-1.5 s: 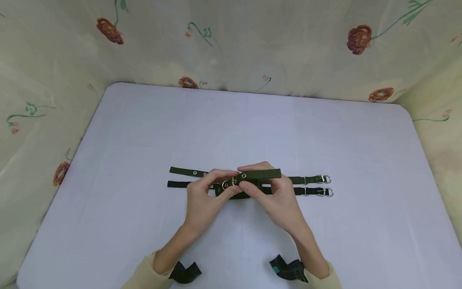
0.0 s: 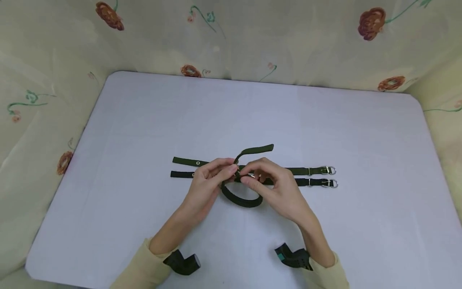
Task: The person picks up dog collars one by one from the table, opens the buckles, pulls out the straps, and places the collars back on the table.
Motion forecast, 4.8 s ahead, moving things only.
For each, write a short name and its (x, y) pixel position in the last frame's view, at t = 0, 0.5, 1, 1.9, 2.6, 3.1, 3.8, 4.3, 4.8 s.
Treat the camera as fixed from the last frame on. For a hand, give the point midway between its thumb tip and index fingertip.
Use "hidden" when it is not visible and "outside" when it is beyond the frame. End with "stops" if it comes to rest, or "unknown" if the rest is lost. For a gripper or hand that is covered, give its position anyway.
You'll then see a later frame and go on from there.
green dog collar with metal buckle: (243, 202) (250, 184) (249, 184) (251, 191) (256, 187) (259, 187) (256, 154) (255, 158) (256, 160)
left hand: (245, 165) (247, 165) (245, 163) (246, 164) (234, 156) (202, 143) (190, 139) (192, 148) (198, 144)
right hand: (250, 176) (264, 163) (269, 159) (268, 162) (292, 149) (323, 141) (328, 144) (320, 155) (318, 151)

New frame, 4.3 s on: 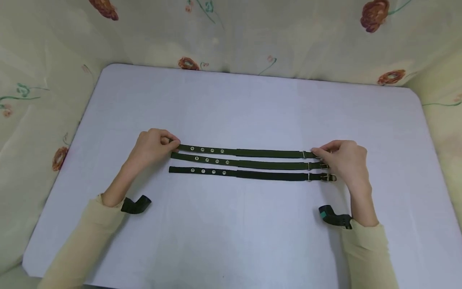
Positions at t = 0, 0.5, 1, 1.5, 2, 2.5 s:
left hand: (191, 143) (197, 140) (247, 154) (249, 155) (246, 154) (241, 162)
right hand: (320, 151) (317, 146) (289, 156) (288, 156) (290, 160) (291, 167)

